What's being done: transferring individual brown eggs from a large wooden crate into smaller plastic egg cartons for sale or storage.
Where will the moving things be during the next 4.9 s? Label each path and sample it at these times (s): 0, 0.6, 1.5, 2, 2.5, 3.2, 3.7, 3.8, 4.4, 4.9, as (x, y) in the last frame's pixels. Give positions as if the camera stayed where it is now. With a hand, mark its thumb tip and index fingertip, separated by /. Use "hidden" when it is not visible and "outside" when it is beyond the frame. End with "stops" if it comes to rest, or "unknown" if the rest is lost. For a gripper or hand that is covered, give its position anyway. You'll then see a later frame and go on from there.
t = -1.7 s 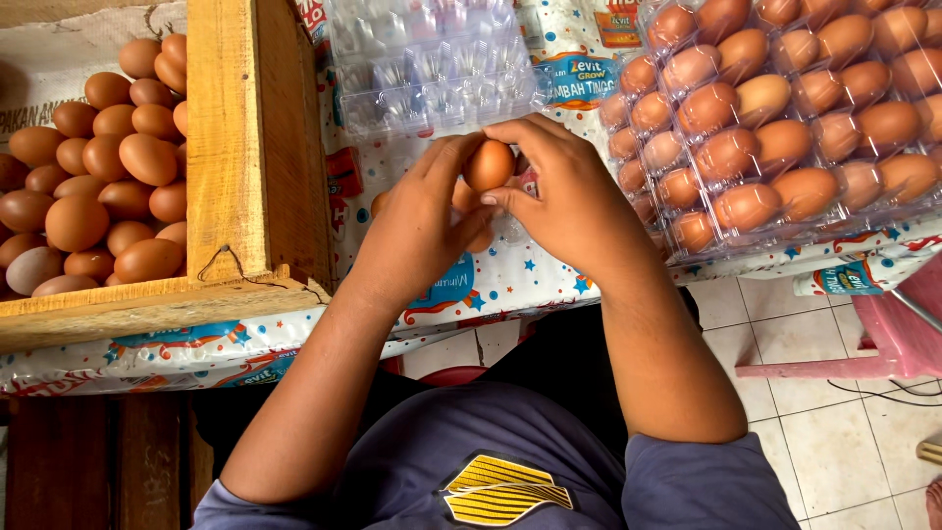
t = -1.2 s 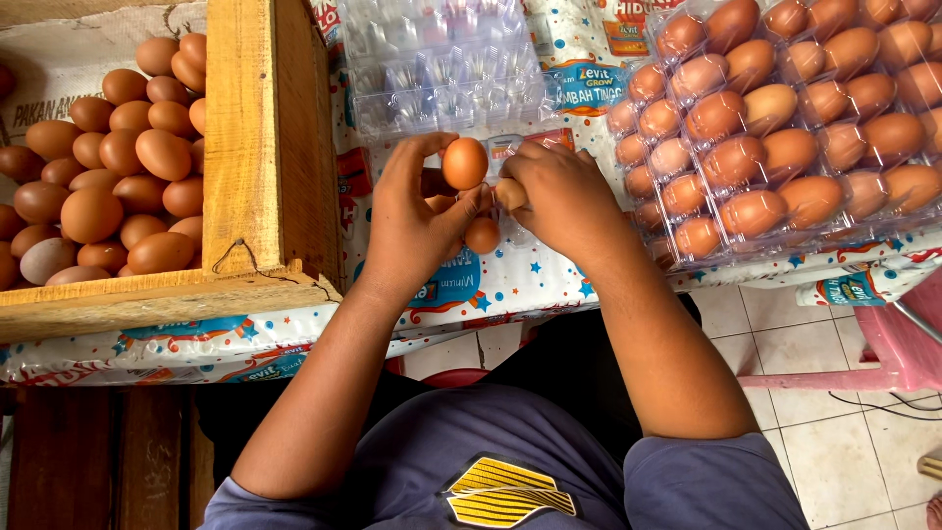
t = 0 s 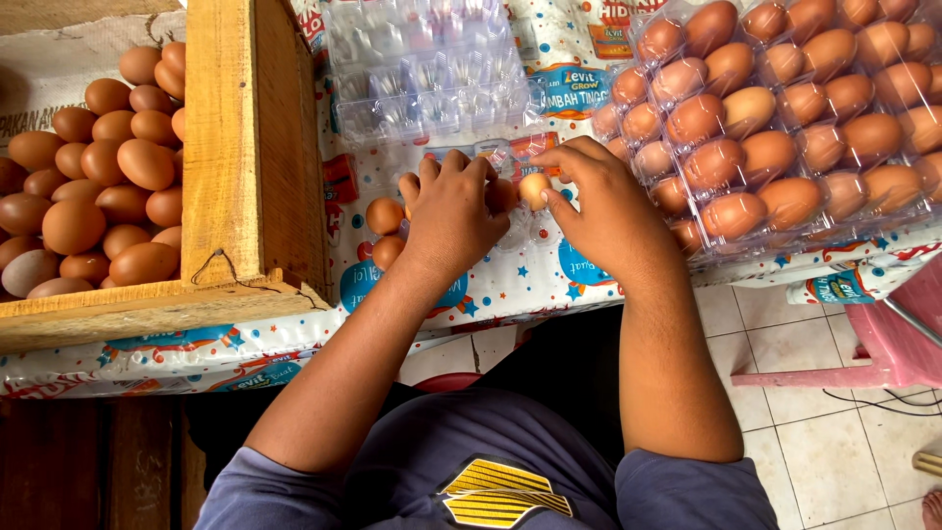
light brown egg: hidden hidden (140, 165) (148, 74) (527, 179) (507, 229) stops
left hand: (499, 211)/(491, 179) (317, 367)/(345, 347) (85, 196)/(102, 221) (77, 198)/(91, 217) (88, 193)/(100, 212) (412, 241)/(411, 246) (394, 231)/(402, 235) (397, 231)/(402, 234) (393, 246)/(400, 253) (105, 296)/(139, 298)
right hand: (547, 191)/(533, 162) (434, 208)/(422, 200) (88, 127)/(138, 158) (127, 50)/(40, 53) (513, 192)/(533, 152) (505, 245)/(492, 210) (507, 240)/(505, 211) (508, 242)/(506, 207) (573, 175)/(575, 168) (268, 179)/(264, 176)

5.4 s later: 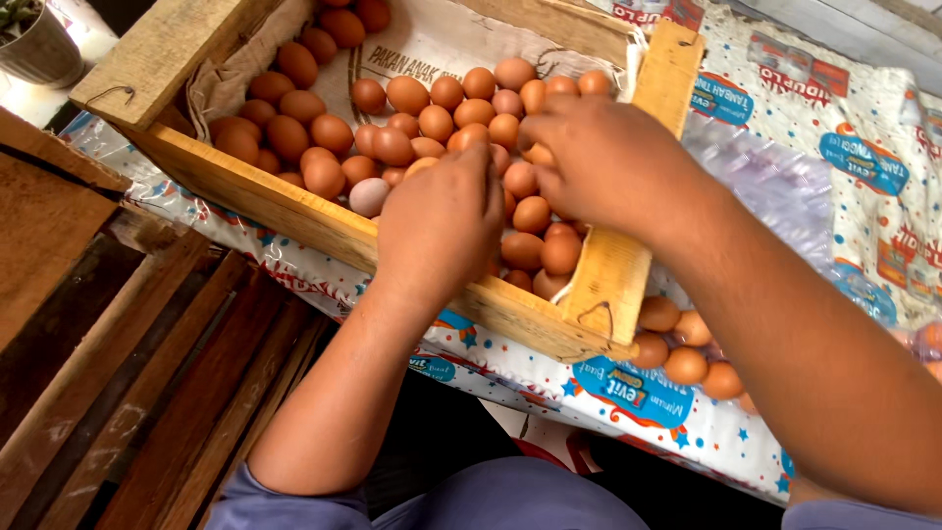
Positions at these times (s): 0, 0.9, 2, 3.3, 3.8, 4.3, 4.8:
clear plastic ten-egg carton: (721, 361) (721, 361) (721, 361) (756, 377) (740, 370) (758, 382) (737, 371)
tan egg: (540, 153) (610, 135) (819, 419) (809, 416) stops
pinkish brown egg: (750, 355) (750, 355) (750, 355) (750, 355) (750, 355) (750, 355) (727, 342)
left hand: (490, 167)/(479, 181) (508, 172)/(480, 199) (765, 405)/(745, 412) (692, 385)/(698, 322) (698, 408)/(697, 383) (748, 380)/(753, 348) (712, 350)/(720, 329)
right hand: (537, 172)/(538, 161) (640, 145)/(611, 98) (799, 429)/(847, 409) (912, 430)/(861, 406) (845, 439)/(848, 421) (788, 433)/(846, 408) (794, 427)/(833, 407)

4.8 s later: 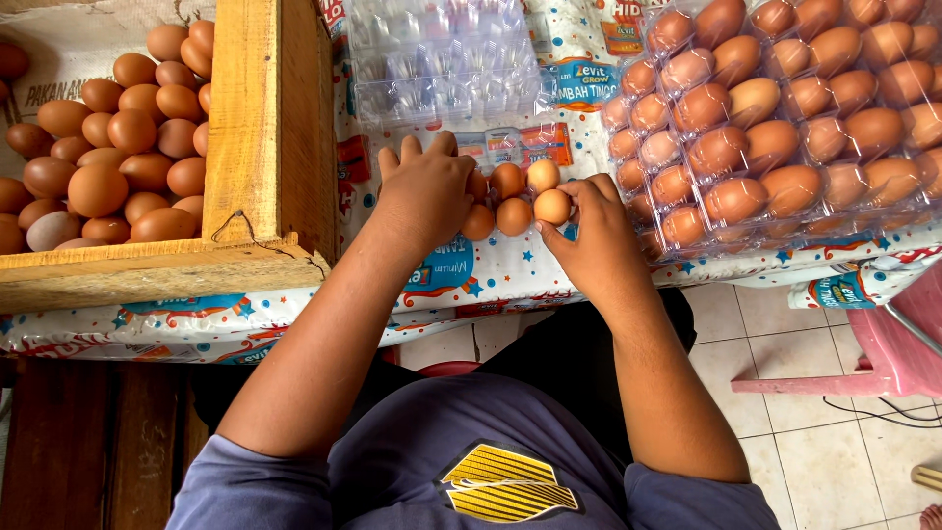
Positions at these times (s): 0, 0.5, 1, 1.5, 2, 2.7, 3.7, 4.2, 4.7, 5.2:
clear plastic ten-egg carton: (474, 202) (474, 202) (474, 202) (474, 202) (474, 202) (470, 202) (456, 205) (455, 199) (452, 189) (441, 182)
brown egg: (506, 180) (506, 180) (506, 180) (506, 180) (506, 180) (506, 180) (497, 202) (497, 198) (490, 205) (475, 204)
pale tan egg: (543, 175) (543, 175) (543, 175) (543, 175) (543, 175) (543, 175) (531, 216) (531, 215) (513, 236) (496, 234)
light brown egg: (514, 215) (514, 215) (514, 215) (514, 215) (514, 215) (514, 215) (484, 236) (480, 232) (461, 230) (444, 223)
tan egg: (552, 208) (558, 186) (465, 170) (497, 162) (470, 182) (470, 182) (461, 189) (462, 183) (465, 178) (453, 173)
pinkish brown egg: (474, 184) (471, 178) (426, 117) (508, 214) (556, 211) (546, 221) (518, 251) (516, 247) (484, 259) (464, 255)
left hand: (465, 198)/(464, 176) (477, 189)/(457, 177) (426, 120)/(415, 104) (513, 169)/(493, 146) (505, 154)/(497, 136) (403, 190)/(355, 167) (441, 242)/(379, 204) (422, 198)/(370, 179) (408, 191)/(374, 143) (400, 186)/(368, 146)
right hand: (541, 225)/(560, 189) (545, 203)/(572, 169) (463, 187)/(467, 149) (513, 196)/(492, 134) (543, 231)/(551, 190) (577, 207)/(564, 190) (573, 229)/(576, 171) (566, 244)/(539, 241) (523, 286)/(521, 264) (487, 252)/(486, 270)

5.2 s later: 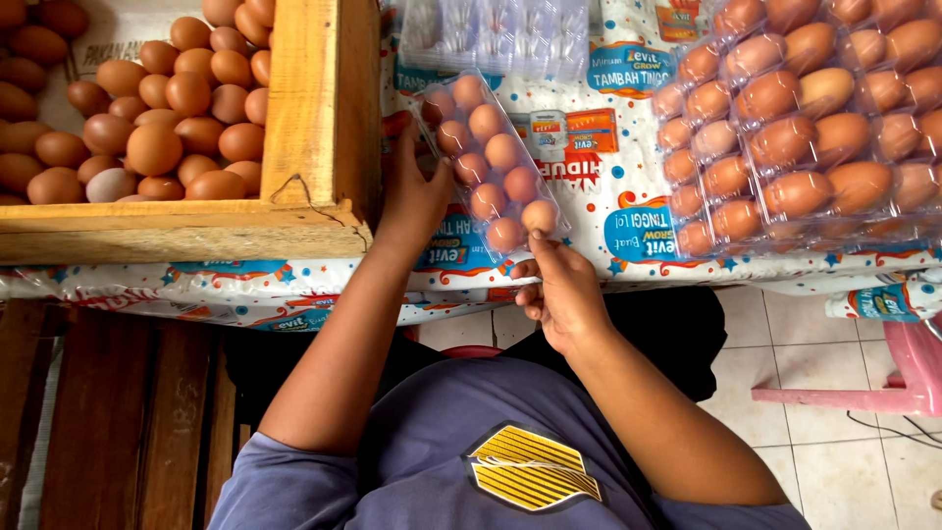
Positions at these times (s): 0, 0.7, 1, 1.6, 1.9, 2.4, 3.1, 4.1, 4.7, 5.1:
clear plastic ten-egg carton: (487, 160) (477, 172) (476, 172) (518, 187) (517, 186) (513, 186) (498, 181) (480, 179) (480, 169) (519, 179)
brown egg: (520, 184) (503, 204) (501, 203) (561, 189) (560, 187) (526, 149) (478, 145) (477, 138) (524, 150) (556, 157)
pale tan egg: (539, 216) (511, 240) (511, 239) (597, 207) (595, 205) (553, 128) (476, 114) (488, 109) hidden hidden
light brown egg: (487, 202) (468, 209) (467, 209) (543, 219) (543, 218) (554, 174) (514, 145) (513, 153) (541, 177) (560, 192)
tan egg: (502, 152) (493, 168) (493, 167) (526, 171) (526, 170) (499, 173) (479, 179) (463, 169) (465, 157) (519, 160)
pinkish brown egg: (505, 236) (473, 245) (475, 245) (576, 238) (578, 235) (579, 151) (512, 112) (524, 123) hidden hidden
left hand: (446, 162)/(418, 120) (462, 265)/(433, 217) (463, 266)/(443, 218) (464, 151)/(459, 118) (453, 174)/(457, 137) (465, 270)/(459, 236) (471, 291)/(471, 285) (429, 260)/(432, 260) (425, 235)/(422, 239) (422, 197)/(412, 174)
right hand: (530, 232)/(526, 251) (492, 253)/(500, 273) (490, 253)/(503, 271) (570, 277)/(604, 241) (547, 275)/(557, 236) (593, 219)/(575, 178) (563, 268)/(563, 259) (515, 285)/(510, 282) (484, 160)/(457, 131) (537, 191)/(546, 170)

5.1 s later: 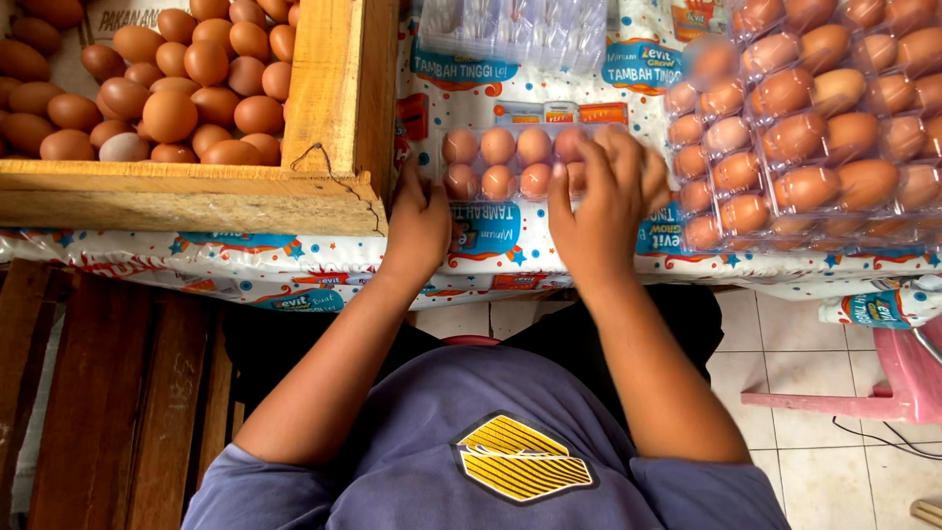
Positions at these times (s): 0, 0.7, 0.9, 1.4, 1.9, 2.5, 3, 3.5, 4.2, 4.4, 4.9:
clear plastic ten-egg carton: (533, 163) (536, 164) (536, 164) (538, 165) (536, 167) (538, 167) (537, 167) (537, 166) (541, 170) (547, 171) (540, 184)
pale tan egg: hidden (609, 143) (609, 143) (611, 146) (609, 146) (610, 147) (611, 146) (611, 148) (614, 151) (621, 151) (589, 123)
tan egg: (533, 144) (534, 145) (534, 147) (536, 148) (534, 149) (537, 148) (536, 148) (536, 148) (541, 152) (545, 154) (528, 168)
pinkish brown egg: hidden (612, 180) (613, 179) (615, 181) (613, 180) (614, 181) (613, 181) (613, 184) (617, 186) (624, 187) (616, 149)
left hand: (436, 177)/(425, 155) (442, 199)/(437, 174) (458, 212)/(428, 186) (495, 203)/(506, 219) (488, 203)/(495, 220) (476, 203)/(484, 216) (477, 205)/(484, 219) (473, 202)/(477, 218) (482, 223)/(489, 251) (497, 173)/(495, 190) (544, 180)/(496, 160)
right hand: (551, 174)/(561, 154) (475, 196)/(486, 215) (494, 209)/(500, 225) (509, 194)/(516, 219) (562, 191)/(562, 212) (570, 196)/(570, 215) (586, 193)/(596, 211) (544, 198)/(551, 221) (623, 211)/(617, 207) (599, 220)/(595, 221) (558, 212)/(567, 201)

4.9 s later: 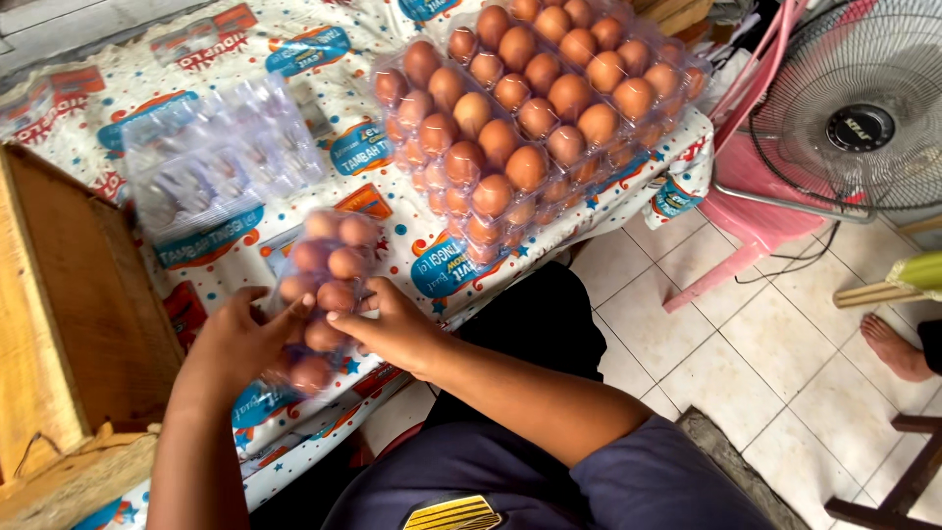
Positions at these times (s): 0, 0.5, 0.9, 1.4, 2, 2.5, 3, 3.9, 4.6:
clear plastic ten-egg carton: (318, 294) (298, 282) (269, 219) outside outside outside outside outside outside
brown egg: (309, 256) (249, 259) (209, 186) outside outside outside outside outside outside
pale tan egg: (322, 225) (217, 221) (170, 135) outside outside outside outside outside outside
light brown egg: (347, 264) (287, 237) (258, 168) outside outside outside outside outside outside
tan egg: (297, 290) (280, 294) (245, 228) outside outside outside outside outside outside
pinkish brown egg: (358, 231) (257, 198) (221, 119) outside outside outside outside outside outside
left hand: (306, 298)/(266, 300) (299, 321)/(278, 308) (267, 280)/(225, 275) outside (605, 26)/outside (597, 36)/outside (595, 38)/outside (599, 36)/outside outside
right hand: (334, 315)/(354, 291) (304, 274)/(316, 221) (263, 165)/(277, 130) outside outside outside outside outside outside

